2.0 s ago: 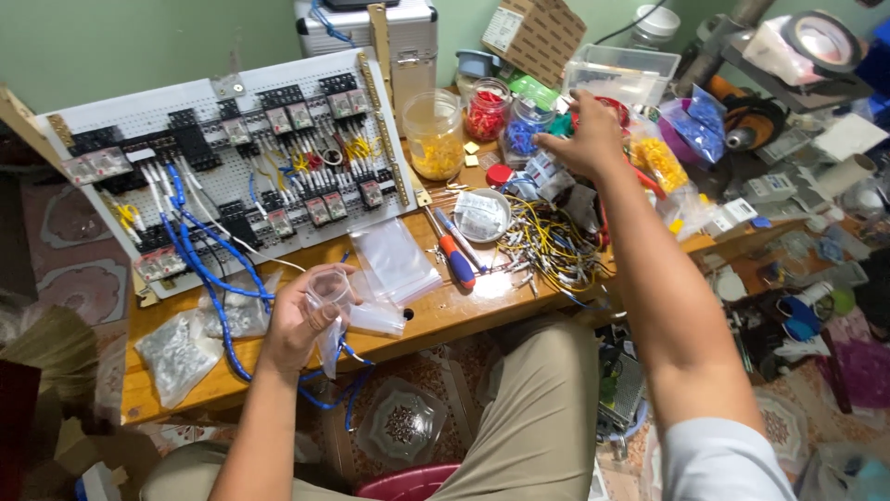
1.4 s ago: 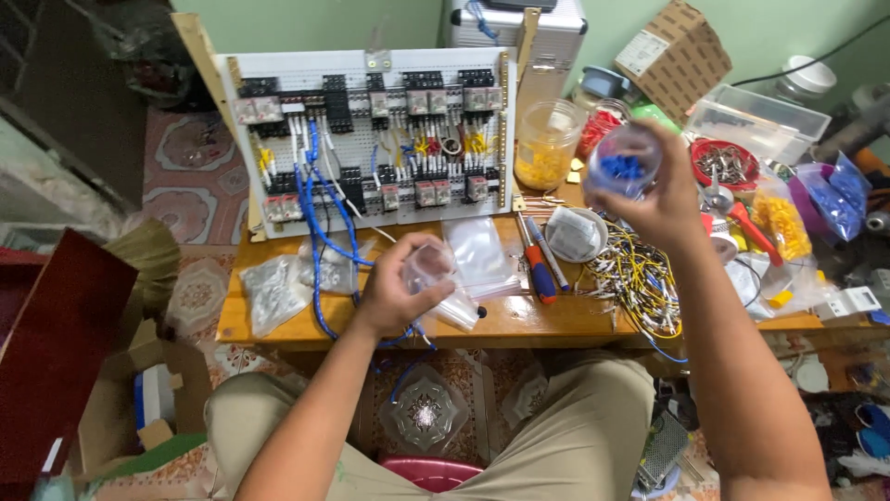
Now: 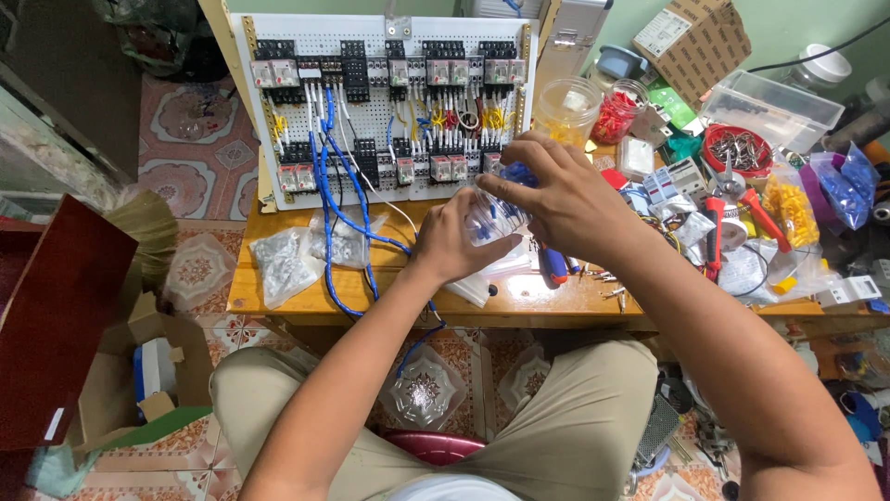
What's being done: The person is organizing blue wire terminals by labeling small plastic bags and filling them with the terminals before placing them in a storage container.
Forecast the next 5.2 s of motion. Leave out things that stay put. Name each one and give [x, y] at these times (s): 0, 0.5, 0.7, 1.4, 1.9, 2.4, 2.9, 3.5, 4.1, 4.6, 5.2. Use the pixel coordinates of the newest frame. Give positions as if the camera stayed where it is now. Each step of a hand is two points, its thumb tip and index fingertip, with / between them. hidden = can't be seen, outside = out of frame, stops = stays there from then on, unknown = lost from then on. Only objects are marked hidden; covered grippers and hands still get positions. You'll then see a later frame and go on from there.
clear plastic jar: [506, 192] [505, 187] [505, 187] [515, 210] [514, 219] [514, 219] [514, 219] [514, 219] [521, 196] [523, 188] [524, 186]
small clear zip bag: [481, 230] [485, 225] [485, 224] [453, 230] [451, 227] [457, 226] [473, 240] [457, 237] [472, 240] [480, 241] [480, 243]
bunch of blue wire terminals: [516, 178] [515, 172] [514, 174] [507, 217] [509, 226] [509, 226] [509, 226] [509, 226] [524, 198] [533, 175] [533, 172]
left hand: [516, 238]/[482, 209] [519, 232]/[487, 201] [522, 228]/[487, 200] [482, 205]/[465, 187] [475, 201]/[455, 183] [482, 190]/[471, 204] [510, 252]/[482, 189] [488, 257]/[466, 202] [496, 256]/[476, 213] [510, 250]/[491, 215] [519, 242]/[496, 227]
right hand: [536, 209]/[481, 180] [532, 190]/[484, 177] [530, 191]/[487, 181] [508, 233]/[530, 171] [473, 267]/[483, 265] [481, 268]/[488, 257] [500, 234]/[494, 229] [503, 249]/[537, 177] [535, 217]/[523, 156] [552, 192]/[503, 168] [551, 184]/[495, 171]

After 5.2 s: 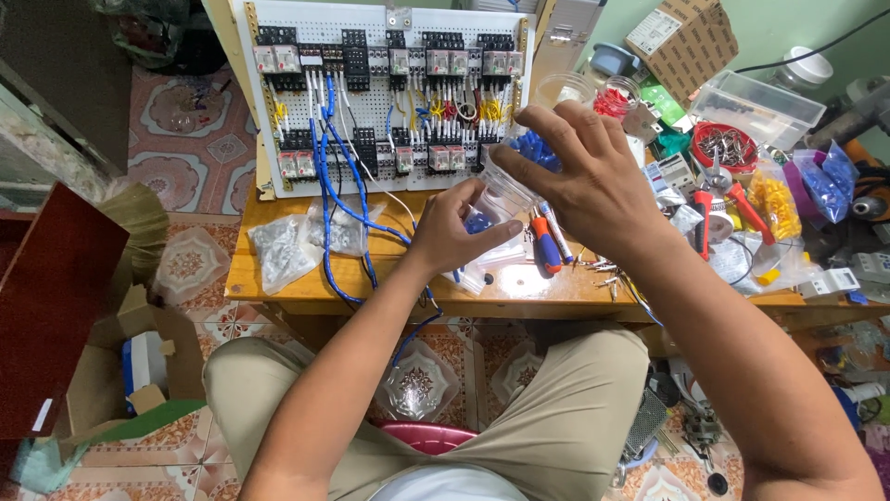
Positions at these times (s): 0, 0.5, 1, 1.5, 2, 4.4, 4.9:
clear plastic jar: [524, 166] [522, 158] [511, 154] [505, 157] [500, 148] outside outside
small clear zip bag: [480, 225] [479, 220] [479, 211] [482, 208] [487, 202] hidden hidden
bunch of blue wire terminals: [534, 152] [532, 157] [478, 206] [478, 205] [482, 197] hidden hidden
left hand: [518, 224]/[495, 211] [519, 218]/[504, 193] [515, 208]/[490, 194] [517, 208]/[494, 189] [522, 197]/[493, 176] unknown
right hand: [549, 167]/[496, 153] [566, 166]/[496, 155] [546, 175]/[483, 162] [542, 163]/[484, 151] [526, 153]/[476, 149] outside outside

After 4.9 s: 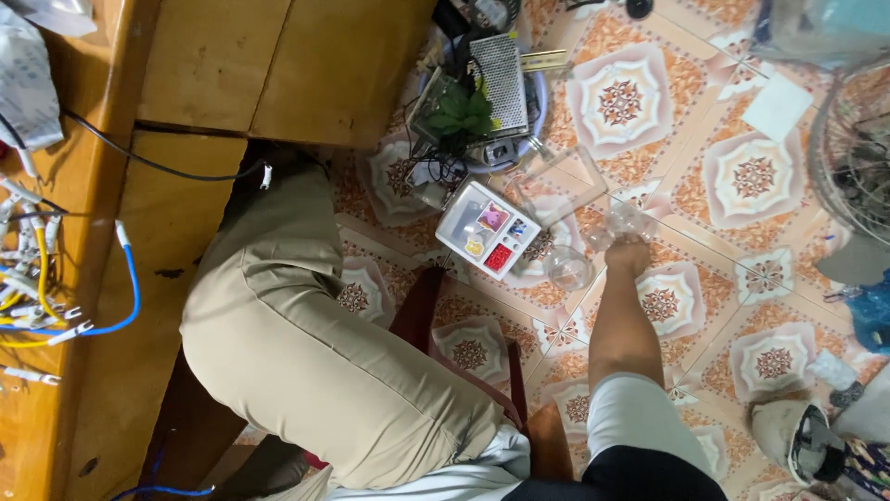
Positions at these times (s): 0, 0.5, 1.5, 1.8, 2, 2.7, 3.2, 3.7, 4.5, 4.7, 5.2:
right hand: [620, 241]/[621, 241] [606, 228]/[620, 230] outside outside outside outside outside outside outside outside outside

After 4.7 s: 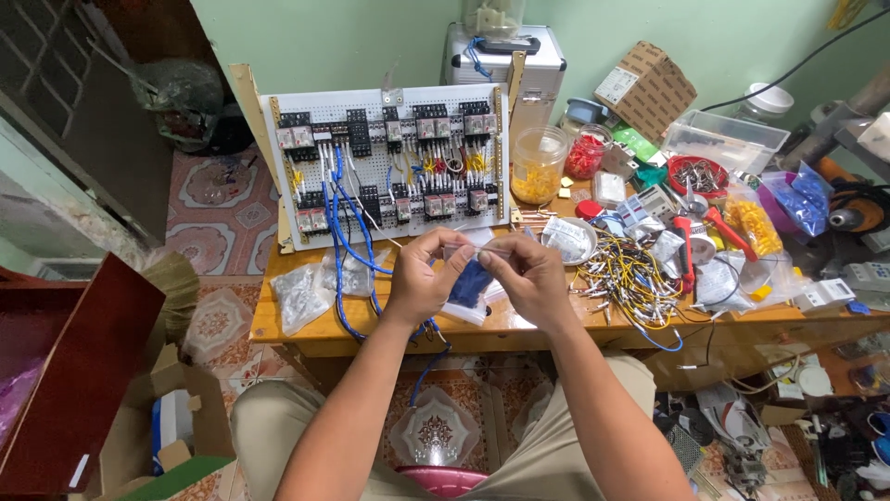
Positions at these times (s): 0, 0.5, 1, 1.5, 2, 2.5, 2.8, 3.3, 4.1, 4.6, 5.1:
small clear zip bag: [470, 278] [468, 274] [472, 259] [459, 258] [468, 260] [465, 264] [458, 279] [468, 300] [477, 267] stops
bunch of blue wire terminals: [470, 284] [468, 280] [473, 265] [460, 260] [469, 264] [467, 270] [462, 286] [471, 304] [478, 275] stops
white marker with blue end: [545, 256] [545, 256] [545, 256] [545, 256] [545, 256] [557, 264] [568, 263] [529, 363] [600, 319] [524, 286] [517, 286]
translucent marker cap: [532, 237] [532, 237] [532, 237] [532, 237] [532, 237] [538, 241] [556, 246] [501, 336] hidden hidden hidden
left hand: [473, 247]/[470, 244] [462, 245]/[461, 247] [482, 258]/[475, 252] [476, 267]/[459, 253] [477, 248]/[468, 254] [465, 247]/[469, 246] [455, 254]/[473, 253] [448, 274]/[470, 282] [501, 253]/[499, 275] [477, 231]/[483, 272] [480, 232]/[481, 275]
right hand: [480, 255]/[479, 251] [481, 251]/[482, 247] [492, 257]/[492, 244] [530, 263]/[539, 250] [560, 269]/[561, 265] [567, 278]/[567, 273] [566, 276]/[573, 274] [507, 352]/[510, 343] [570, 289]/[568, 291] [491, 262]/[500, 257] [485, 264]/[493, 262]

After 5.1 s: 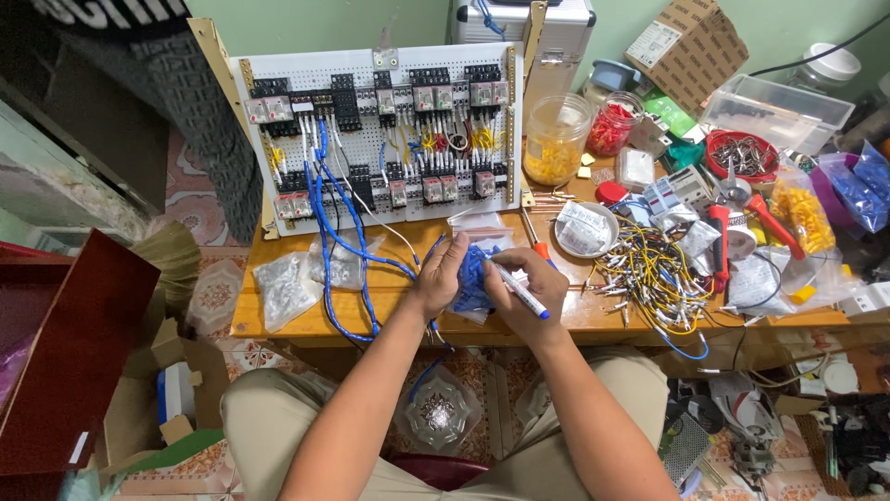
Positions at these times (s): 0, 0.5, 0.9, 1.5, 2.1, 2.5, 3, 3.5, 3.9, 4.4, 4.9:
small clear zip bag: [476, 267] [479, 268] [478, 270] [481, 269] [460, 252] [435, 318] [444, 312] [430, 323] [448, 335] [492, 355] [489, 354]
bunch of blue wire terminals: [473, 277] [478, 278] [478, 280] [481, 278] [462, 260] [437, 325] [445, 320] [433, 332] [452, 344] [496, 364] [491, 363]
white marker with blue end: [523, 292] [536, 299] [533, 298] [543, 299] [598, 310] [608, 347] [598, 365] [560, 354] [505, 335] [498, 341] [504, 342]
translucent marker cap: hidden hidden hidden hidden hidden hidden hidden [479, 311] [485, 324] [519, 284] [542, 256]
left hand: [482, 229]/[481, 277] [478, 230]/[503, 252] [471, 235]/[503, 237] [468, 232]/[504, 231] [420, 213]/[462, 191] [410, 225]/[437, 204] [403, 242]/[429, 215] [435, 273]/[433, 225] [436, 282]/[462, 256] [448, 283]/[502, 289] [451, 278]/[500, 282]
right hand: [487, 261]/[497, 259] [505, 262]/[511, 261] [501, 266]/[508, 267] [508, 264]/[515, 265] [557, 278]/[566, 278] [581, 343]/[575, 322] [576, 363]/[577, 348] [533, 357]/[539, 340] [508, 351]/[508, 328] [506, 347]/[505, 351] [512, 349]/[510, 345]

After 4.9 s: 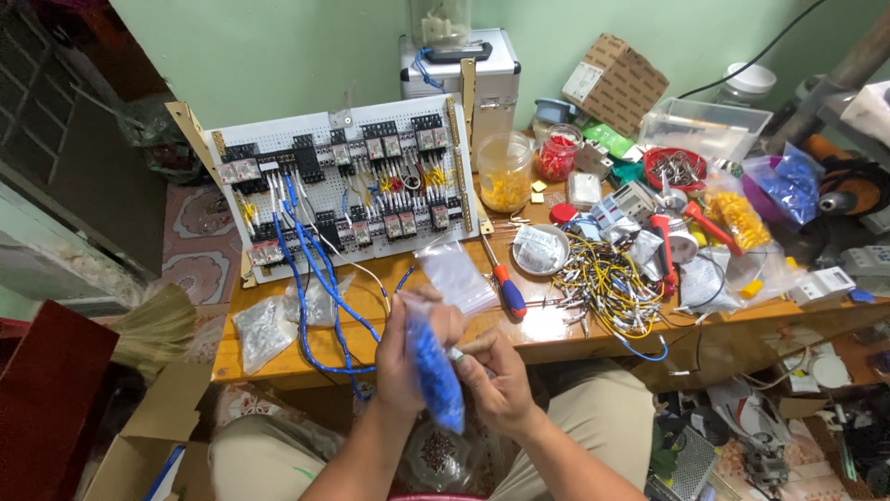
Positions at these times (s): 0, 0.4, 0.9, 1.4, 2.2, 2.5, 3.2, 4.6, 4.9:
small clear zip bag: [434, 365] [412, 292] [441, 294] [530, 285] [770, 164] [758, 172] [762, 198] [773, 239] [773, 239]
bunch of blue wire terminals: [437, 373] [412, 302] [442, 304] [528, 290] [770, 169] [761, 178] [766, 204] [773, 245] [773, 245]
white marker with blue end: [458, 356] [524, 277] [521, 271] [517, 265] [517, 265] [517, 265] [517, 265] hidden hidden
translucent marker cap: [493, 275] [510, 258] hidden hidden [506, 257] [506, 257] [506, 257] hidden hidden
left hand: [395, 299]/[438, 298] [364, 256]/[404, 229] [401, 254]/[445, 234] [512, 319]/[510, 300] [427, 309]/[421, 288] [437, 313]/[430, 299] [441, 309]/[433, 300] [442, 313]/[433, 307] [443, 314]/[433, 310]
right hand: [465, 362]/[466, 359] [527, 293]/[531, 281] [511, 304]/[508, 293] [516, 323]/[518, 307] [788, 180]/[824, 178] [762, 198]/[785, 192] [763, 215]/[783, 206] [488, 322]/[465, 299] [482, 316]/[473, 302]

